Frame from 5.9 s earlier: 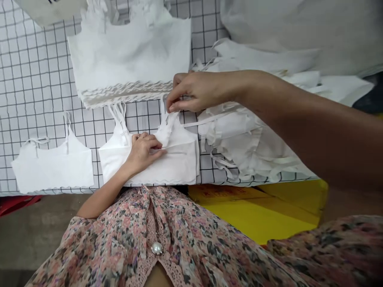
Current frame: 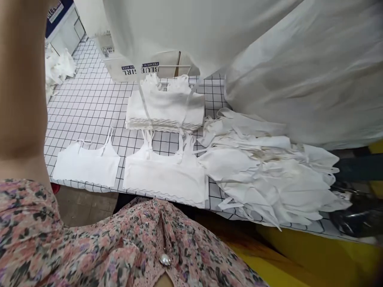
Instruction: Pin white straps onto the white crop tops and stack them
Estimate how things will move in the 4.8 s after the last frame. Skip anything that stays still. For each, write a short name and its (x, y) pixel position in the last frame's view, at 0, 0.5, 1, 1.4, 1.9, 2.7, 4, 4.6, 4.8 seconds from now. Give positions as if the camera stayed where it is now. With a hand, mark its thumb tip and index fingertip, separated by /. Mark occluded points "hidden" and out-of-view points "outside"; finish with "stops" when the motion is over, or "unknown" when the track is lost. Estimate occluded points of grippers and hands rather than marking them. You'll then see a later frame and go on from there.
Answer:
white crop top with thin straps: hidden hidden (177, 132) (172, 169) (170, 176) (169, 178) (162, 180) (166, 182) (165, 181)

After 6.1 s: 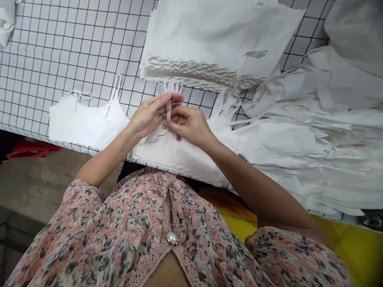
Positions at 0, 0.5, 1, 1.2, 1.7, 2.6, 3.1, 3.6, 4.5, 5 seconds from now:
left hand: (173, 91)/(179, 100) (167, 105)/(178, 128) (176, 134)/(172, 141) (174, 133)/(172, 144) (172, 132)/(167, 127) (174, 131)/(169, 134) (173, 130)/(171, 134) (171, 130)/(169, 133) (173, 130)/(173, 132) (172, 131)/(172, 133)
right hand: (160, 124)/(168, 123) (174, 111)/(174, 113) (174, 127)/(172, 117) (169, 133)/(166, 134) (177, 121)/(177, 126) (172, 127)/(172, 131) (171, 129)/(173, 131) (175, 131)/(174, 130) (179, 130)/(178, 135) (173, 124)/(181, 133)

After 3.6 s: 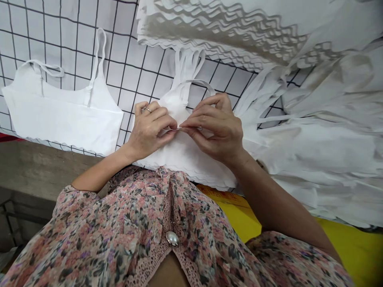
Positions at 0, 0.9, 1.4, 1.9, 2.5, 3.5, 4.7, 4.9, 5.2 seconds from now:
white crop top with thin straps: (184, 153) (185, 153) (187, 153) (190, 147) (190, 145) (189, 145) (228, 178) (237, 187) (201, 162)
left hand: (175, 125)/(171, 128) (178, 126)/(177, 128) (176, 128)/(176, 130) (168, 118)/(165, 119) (150, 153)/(148, 141) (163, 143)/(180, 125) unknown
right hand: (180, 129)/(179, 128) (186, 127)/(184, 132) (179, 121)/(188, 131) (193, 58)/(211, 58) (217, 138)/(219, 137) (243, 154)/(253, 133) unknown

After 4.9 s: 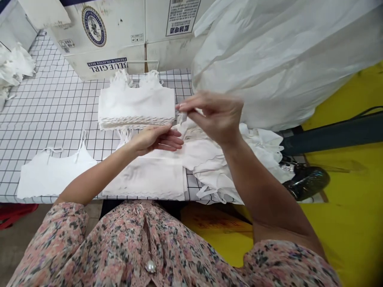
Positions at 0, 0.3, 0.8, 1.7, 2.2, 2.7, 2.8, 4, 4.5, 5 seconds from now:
left hand: (174, 122)/(178, 135) (175, 148)/(177, 152) (177, 142)/(183, 151) (170, 167)/(165, 174) (160, 165)/(159, 159) (162, 165)/(160, 166) (162, 166)/(160, 167) (162, 165)/(160, 167) (160, 165)/(161, 170) (160, 165)/(160, 171)
right hand: (180, 113)/(179, 115) (170, 179)/(158, 180) (162, 172)/(167, 171) (169, 161)/(165, 152) (171, 154)/(171, 156) (161, 160)/(164, 162) (160, 162)/(162, 164) (161, 165)/(162, 166) (166, 170)/(163, 173) (166, 172)/(163, 174)

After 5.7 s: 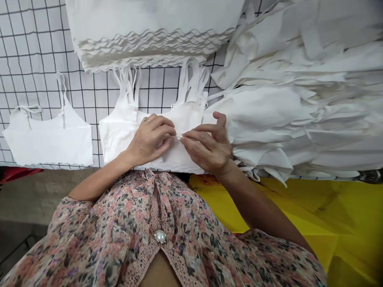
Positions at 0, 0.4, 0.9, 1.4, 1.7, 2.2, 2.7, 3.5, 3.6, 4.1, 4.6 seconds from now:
left hand: (170, 136)/(174, 136) (187, 138)/(178, 135) (186, 135)/(174, 133) (169, 122)/(170, 123) (169, 136)/(168, 132) (168, 138)/(166, 138) (177, 133)/(169, 137) (174, 133)/(171, 137) (175, 133)/(171, 139) (178, 131)/(170, 139) (175, 132)/(171, 140)
right hand: (182, 142)/(176, 145) (180, 145)/(178, 140) (181, 138)/(179, 127) (191, 137)/(190, 142) (194, 140)/(192, 145) (189, 143)/(187, 149) (168, 141)/(175, 148) (170, 140)/(175, 146) (168, 141)/(174, 146) (170, 141)/(176, 146) (167, 140)/(174, 145)

